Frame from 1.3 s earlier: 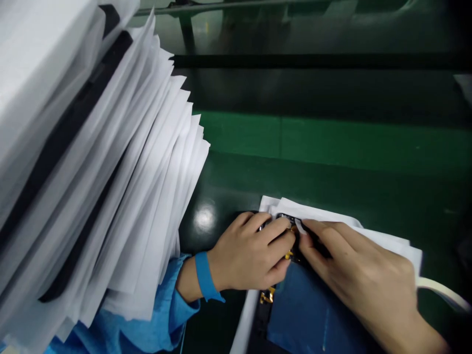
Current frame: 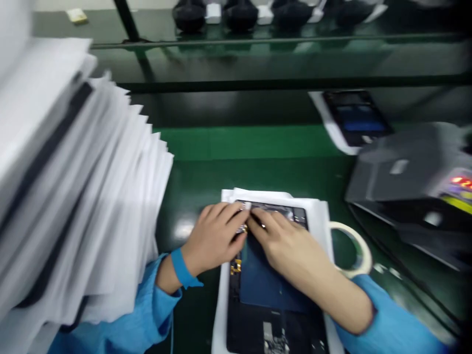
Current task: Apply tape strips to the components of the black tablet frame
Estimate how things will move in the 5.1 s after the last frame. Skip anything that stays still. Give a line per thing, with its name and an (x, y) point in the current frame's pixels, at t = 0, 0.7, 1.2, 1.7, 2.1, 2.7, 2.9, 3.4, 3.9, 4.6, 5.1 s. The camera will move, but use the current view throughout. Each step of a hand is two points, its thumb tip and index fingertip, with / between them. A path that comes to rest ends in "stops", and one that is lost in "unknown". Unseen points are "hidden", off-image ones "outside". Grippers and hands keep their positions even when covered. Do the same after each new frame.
narrow white tape strip: hidden (437, 210) (435, 218) (323, 232) (357, 237) (322, 251) (322, 254) (314, 253) (310, 262) (314, 231) (311, 231)
left hand: (244, 231)/(249, 214) (246, 224)/(251, 210) (245, 227)/(249, 213) (311, 247)/(299, 248) (321, 236)/(313, 245) (323, 242)/(313, 245) (321, 239)/(313, 245) (317, 238)/(306, 246) (304, 235)/(298, 239) (306, 230)/(299, 239) (307, 230)/(300, 240)
right hand: (265, 234)/(249, 223) outside (437, 230)/(442, 229) (336, 235)/(322, 229) (376, 236)/(352, 226) (335, 249)/(319, 234) (332, 253)/(318, 233) (324, 247)/(311, 231) (320, 256)/(309, 239) (318, 233)/(322, 225) (316, 234)/(318, 226)

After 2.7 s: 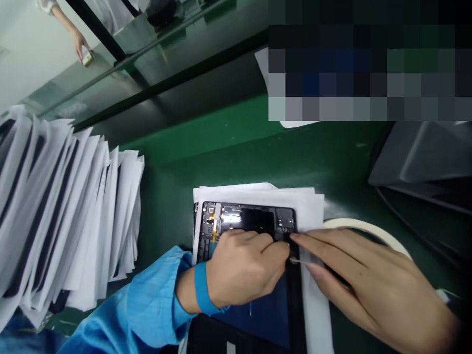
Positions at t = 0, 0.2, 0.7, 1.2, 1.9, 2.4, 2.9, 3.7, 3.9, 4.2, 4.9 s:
narrow white tape strip: (297, 261) (299, 264) (289, 262) (284, 273) (292, 234) (289, 234) (291, 235) (291, 238) (289, 238) (287, 238) (282, 237)
left hand: (286, 252)/(283, 254) (285, 248)/(284, 253) (282, 246)/(276, 253) (276, 239)/(272, 243) (274, 235)/(270, 244) (274, 234)/(269, 245) (273, 235)/(269, 245) (278, 243)/(269, 248) (278, 249)/(270, 251) (277, 246)/(270, 247) (206, 255)/(202, 262)
right hand: (308, 261)/(290, 239) (311, 265)/(291, 238) (295, 257)/(285, 235) (291, 268)/(282, 245) (295, 237)/(294, 228) (291, 238)/(291, 229) (292, 241)/(290, 229) (302, 251)/(289, 234) unknown

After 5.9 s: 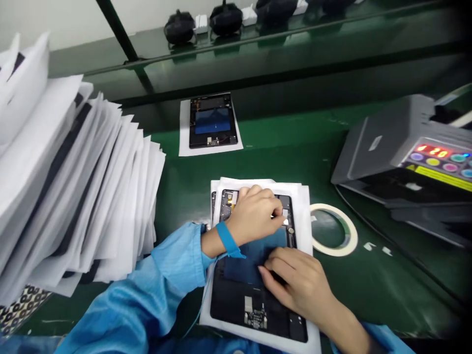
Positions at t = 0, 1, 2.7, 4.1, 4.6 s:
black tablet frame on a white sheet: (213, 121) (206, 118) hidden (257, 250) (257, 250)
wide white tape strip: hidden hidden outside hidden (232, 192)
left hand: (285, 217)/(277, 219) (205, 156)/(207, 146) unknown
right hand: (263, 262)/(270, 275) (268, 264)/(275, 278) outside unknown

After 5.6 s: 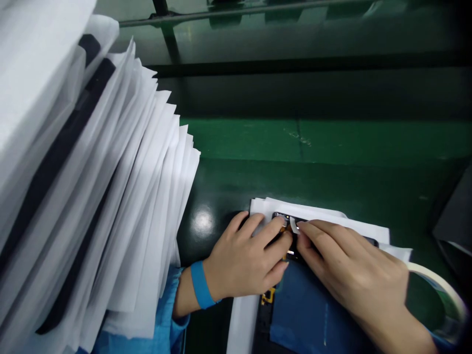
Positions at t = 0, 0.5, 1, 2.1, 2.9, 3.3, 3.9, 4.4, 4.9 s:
wide white tape strip: (294, 225) (293, 224) (288, 223) (326, 231) stops
narrow white tape strip: outside outside outside outside outside outside (408, 299) (399, 294) (396, 299)
left hand: (287, 260)/(291, 235) (286, 259)/(290, 234) (286, 260)/(289, 235) (290, 246)/(301, 226) (284, 246)/(299, 226) (293, 252)/(304, 232) (400, 287)/(361, 274) (382, 272)/(361, 270) (383, 271)/(362, 271)
right hand: (303, 234)/(300, 224) (304, 232)/(301, 225) (297, 231)/(292, 219) outside outside outside (421, 300)/(395, 273) (410, 296)/(388, 266) (409, 297)/(388, 268)

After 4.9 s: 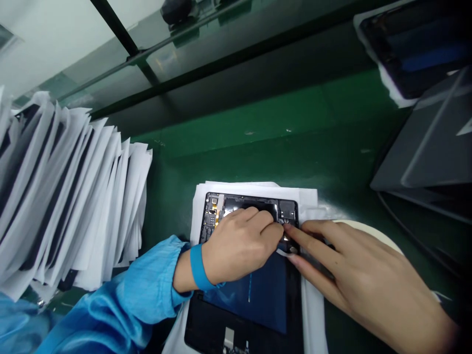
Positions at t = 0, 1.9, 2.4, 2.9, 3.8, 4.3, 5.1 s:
left hand: (278, 232)/(272, 236) (278, 237)/(269, 242) (282, 240)/(271, 241) (280, 242)/(272, 240) (282, 239)/(273, 238) stops

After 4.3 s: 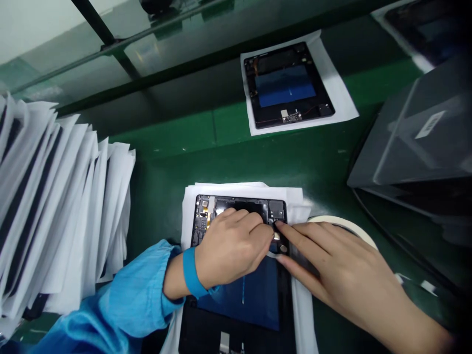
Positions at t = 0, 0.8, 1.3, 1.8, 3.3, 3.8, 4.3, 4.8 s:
narrow white tape strip: (273, 256) (274, 254) (278, 225) (278, 226) (275, 225) (277, 225) (275, 223) (273, 226)
right hand: (280, 252)/(277, 227) (286, 250)/(278, 232) (284, 226)/(283, 219) (285, 230)/(283, 222) (282, 225)/(281, 219) (284, 228)/(284, 221) (282, 226)/(283, 221) (279, 228)/(276, 225)

